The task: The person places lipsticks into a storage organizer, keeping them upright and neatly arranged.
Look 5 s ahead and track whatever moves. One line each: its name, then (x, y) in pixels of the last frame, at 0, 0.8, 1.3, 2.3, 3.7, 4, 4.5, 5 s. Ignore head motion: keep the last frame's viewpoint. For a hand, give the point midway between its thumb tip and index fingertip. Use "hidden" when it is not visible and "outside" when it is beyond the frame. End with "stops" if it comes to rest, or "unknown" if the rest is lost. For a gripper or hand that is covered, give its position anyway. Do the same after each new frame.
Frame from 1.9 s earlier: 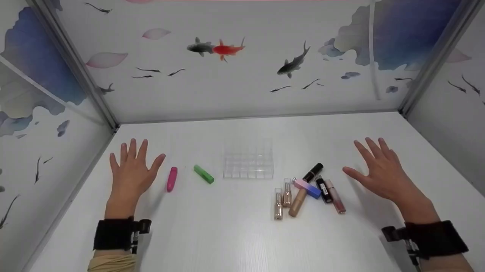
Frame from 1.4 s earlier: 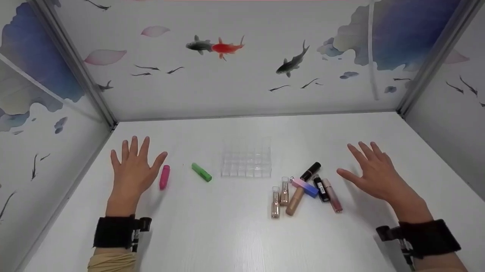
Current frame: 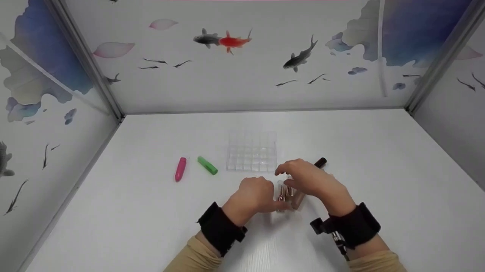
gold lipstick with clear cap: (281, 197) (276, 185) (266, 159) (272, 147) (274, 155) stops
left hand: (280, 206) (271, 193) (272, 158) (276, 144) (277, 152) (277, 154) stops
right hand: (285, 180) (278, 186) (273, 165) (278, 147) (280, 152) (279, 154) (279, 156) (283, 155)

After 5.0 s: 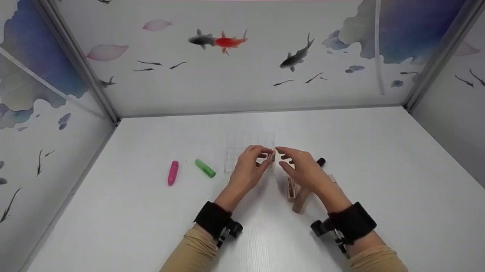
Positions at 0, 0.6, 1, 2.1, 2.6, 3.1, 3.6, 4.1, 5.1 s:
pink and blue lipstick: hidden (310, 183) (310, 183) (309, 181) (307, 170) (298, 157) (290, 156) (277, 148) (262, 152)
left hand: (275, 158) (284, 163) (298, 171) (302, 181) (304, 166) (302, 150) (292, 146) (282, 141) (268, 146)
right hand: (282, 156) (302, 158) (316, 175) (314, 183) (311, 171) (302, 161) (293, 158) (284, 150) (272, 153)

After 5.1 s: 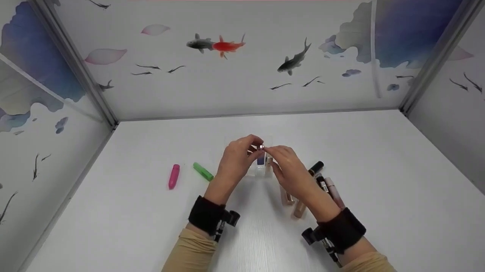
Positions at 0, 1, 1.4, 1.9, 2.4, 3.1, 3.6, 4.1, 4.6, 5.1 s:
pink and blue lipstick: (261, 156) (262, 160) (262, 162) stops
tan lipstick tube: (300, 208) (300, 208) (300, 208) (300, 208) (300, 208) (300, 208) (300, 208) (300, 208) (307, 201) (308, 201)
left hand: (267, 149) (267, 154) (267, 156) (266, 157) (266, 157) (266, 158) (277, 155) (302, 193) (302, 210) (303, 212)
right hand: (271, 156) (272, 159) (272, 161) (270, 163) (270, 165) (271, 166) (294, 167) (308, 186) (307, 193) (310, 194)

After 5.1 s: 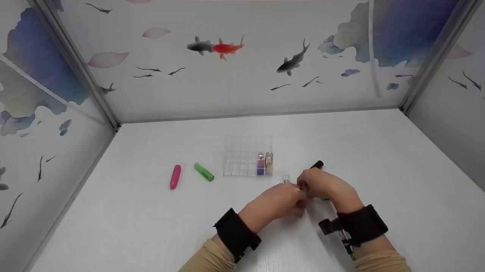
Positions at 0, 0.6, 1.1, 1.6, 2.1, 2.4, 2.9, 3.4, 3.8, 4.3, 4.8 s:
tan lipstick tube: (305, 198) (303, 197) (298, 189) (288, 174) (283, 163) (282, 158) (276, 153) (268, 152) (263, 145) (256, 148) (251, 149)
left hand: (303, 211) (303, 209) (299, 200) (291, 175) (289, 162) (286, 158) (283, 153) (271, 151) (266, 140) (263, 140) (258, 142)
right hand: (309, 192) (311, 192) (302, 184) (293, 170) (289, 162) (287, 157) (282, 150) (285, 149) (277, 155) (266, 155) (260, 153)

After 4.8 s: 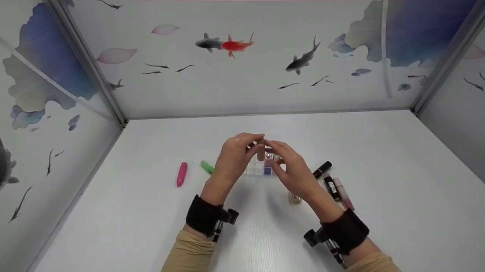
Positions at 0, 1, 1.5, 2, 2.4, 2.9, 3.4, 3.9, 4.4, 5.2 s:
tan lipstick tube: (261, 149) (259, 156) (259, 159) stops
left hand: (267, 141) (265, 149) (266, 151) (264, 151) (264, 153) (263, 155) (264, 155) (265, 151) (278, 153) (307, 179)
right hand: (269, 152) (268, 156) (270, 157) (272, 158) (271, 161) (270, 163) (271, 164) (276, 160) (305, 151) (325, 157)

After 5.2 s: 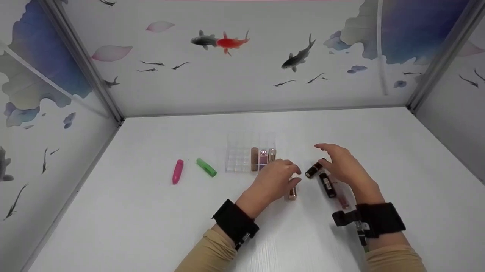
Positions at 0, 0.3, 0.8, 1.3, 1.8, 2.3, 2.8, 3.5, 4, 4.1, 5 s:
black lipstick with gold band: (315, 168) (315, 168) (316, 166) (316, 168) (318, 161) (305, 148) (296, 145) (286, 139) (275, 139) (268, 140) (243, 148)
left hand: (302, 176) (309, 178) (315, 182) (313, 187) (311, 172) (301, 152) (297, 150) (294, 135) (283, 138) (277, 140) (252, 143)
right hand: (320, 154) (322, 158) (323, 163) (323, 168) (322, 163) (314, 149) (301, 146) (300, 137) (288, 141) (282, 144) (258, 147)

